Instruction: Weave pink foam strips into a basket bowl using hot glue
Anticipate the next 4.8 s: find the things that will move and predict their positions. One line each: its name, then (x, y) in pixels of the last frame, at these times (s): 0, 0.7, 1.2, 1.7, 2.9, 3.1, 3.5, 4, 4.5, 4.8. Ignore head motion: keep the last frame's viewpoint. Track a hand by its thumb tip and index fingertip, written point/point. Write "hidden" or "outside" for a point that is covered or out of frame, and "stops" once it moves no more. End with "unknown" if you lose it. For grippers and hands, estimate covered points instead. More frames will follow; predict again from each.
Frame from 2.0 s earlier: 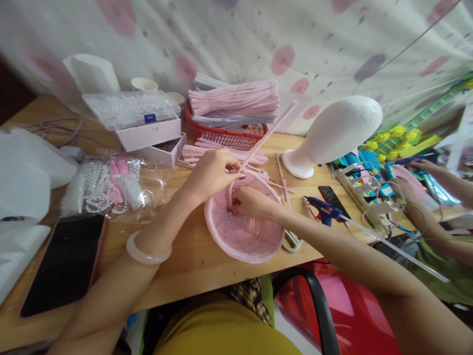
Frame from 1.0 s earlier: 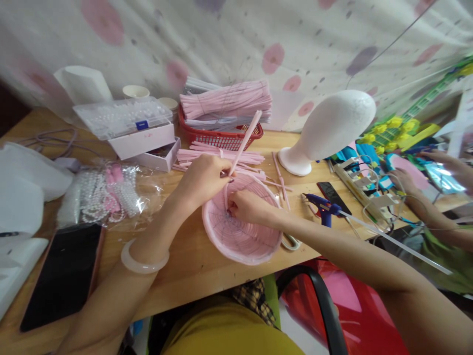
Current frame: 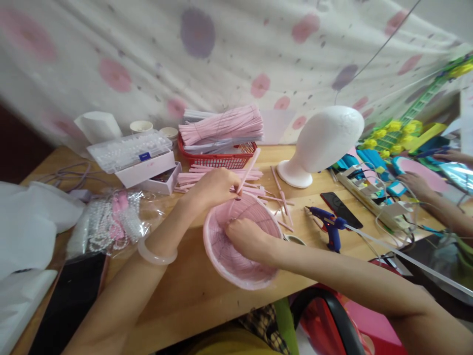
long pink foam strip: (242, 182) (234, 188) (234, 184) (237, 191) (247, 180) (247, 179) (242, 178) (235, 182) (225, 183) (228, 179)
left hand: (236, 195)/(239, 198) (232, 194)/(234, 196) (232, 198)/(232, 195) (233, 196)/(232, 200) (234, 197)/(233, 201) (230, 199)/(229, 203) (228, 192)/(226, 195) (233, 196)/(228, 193) (227, 193)/(226, 194) (225, 200)/(229, 188)
right hand: (225, 244)/(226, 237) (240, 253)/(233, 251) (238, 250)/(232, 246) (242, 251)/(234, 248) (240, 244)/(232, 240) (241, 243)/(232, 239) (243, 243)/(234, 240) (242, 244)/(237, 245) (236, 247)/(232, 249) (238, 247)/(235, 252)

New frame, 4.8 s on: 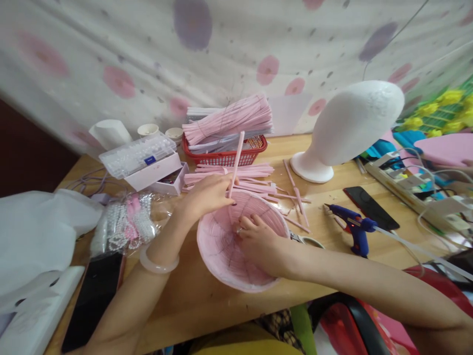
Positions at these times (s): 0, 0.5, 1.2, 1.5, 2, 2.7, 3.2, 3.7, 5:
pink woven basket bowl: (242, 241) (245, 239) (252, 239) stops
long pink foam strip: (234, 178) (237, 182) (242, 177) stops
left hand: (231, 200)/(236, 187) (228, 203)/(229, 198) (229, 201)/(232, 196) (228, 201)/(232, 195) (229, 202)/(231, 199) (229, 204)/(229, 201) (234, 203)/(233, 197) (241, 199)/(239, 191) (234, 197)/(240, 185)
right hand: (247, 249)/(244, 253) (248, 249)/(247, 250) (247, 245)/(237, 233) (251, 245)/(245, 244) (252, 246)/(244, 244) (255, 243)/(245, 245) (254, 244)/(245, 244) (254, 242)/(247, 245) (246, 251)/(244, 247)

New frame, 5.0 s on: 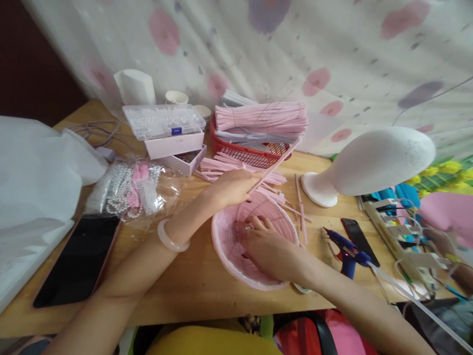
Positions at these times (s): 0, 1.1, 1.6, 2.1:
long pink foam strip: (265, 177) (258, 180) (258, 180) (247, 178)
left hand: (248, 196)/(257, 186) (243, 195)/(247, 199) stops

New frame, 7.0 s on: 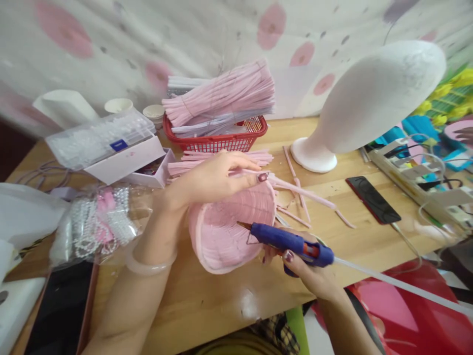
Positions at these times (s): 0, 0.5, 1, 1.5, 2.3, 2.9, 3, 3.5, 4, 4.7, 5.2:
pink woven basket bowl: (231, 222) (232, 214) (237, 213) (240, 217) (243, 217) (245, 218) stops
long pink foam strip: (285, 184) (269, 168) (281, 147) (292, 156) (294, 157) (295, 159) (295, 159) (298, 163) (301, 167) (303, 166) (307, 168)
blue hot glue gun: (292, 245) (282, 225) (257, 202) (253, 203) (254, 197) (255, 201) (254, 201) (255, 203) stops
left hand: (267, 178)/(265, 176) (242, 171)/(256, 175) (252, 164)/(248, 180) (262, 170)/(267, 179) (268, 175)/(277, 179) (272, 175)/(278, 176) (271, 174)/(276, 177) (276, 177)/(278, 180) (280, 180)/(280, 185) (278, 181)/(280, 185) (275, 181)/(284, 183)
right hand: (279, 254)/(267, 257) (273, 225)/(268, 241) (243, 202)/(259, 222) (238, 199)/(258, 218) (239, 198)/(248, 207) (239, 200)/(245, 207) (237, 200)/(247, 208) (240, 205)/(248, 209) (242, 203)/(253, 210) stops

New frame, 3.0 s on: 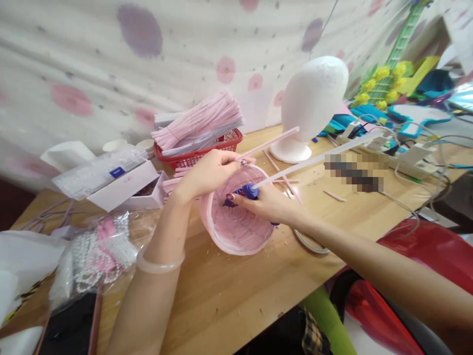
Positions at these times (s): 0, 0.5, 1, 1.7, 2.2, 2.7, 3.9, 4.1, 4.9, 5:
long pink foam strip: (263, 146) (266, 148) (269, 150) (270, 149) (274, 150) (275, 151) stops
blue hot glue gun: (245, 193) (246, 196) (247, 193) (249, 195) (249, 194) (249, 198) (253, 203) stops
left hand: (248, 162)/(255, 166) (252, 163)/(257, 168) (255, 163)/(260, 171) (255, 165)/(260, 171) (253, 166)/(263, 169) stops
right hand: (229, 195)/(241, 203) (232, 200)/(242, 204) (233, 197)/(246, 203) (233, 200)/(247, 206) (235, 200)/(246, 205) (235, 204)/(252, 210) (237, 212)/(257, 217) stops

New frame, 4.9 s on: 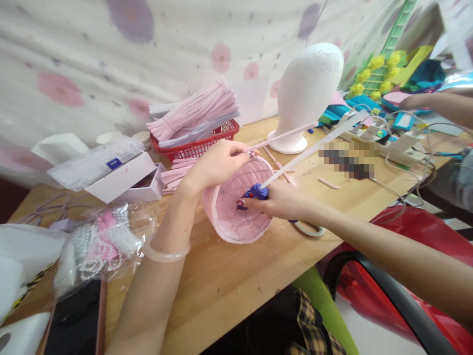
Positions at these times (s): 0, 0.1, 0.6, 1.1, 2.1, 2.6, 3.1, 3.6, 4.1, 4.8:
long pink foam strip: (275, 139) (275, 139) (276, 139) (278, 140) (280, 141) (281, 140) (282, 141) stops
blue hot glue gun: (253, 193) (253, 192) (255, 194) (258, 196) (268, 201) (268, 201) (271, 203) (276, 205) (279, 207) (285, 209)
right hand: (239, 200)/(254, 205) (238, 199)/(253, 205) (239, 202)/(255, 206) (244, 202)/(257, 208) (250, 210)/(264, 216) (249, 209)/(263, 216) (252, 213)/(262, 216) (255, 215)/(272, 221) (259, 215)/(278, 226) (263, 218)/(282, 227)

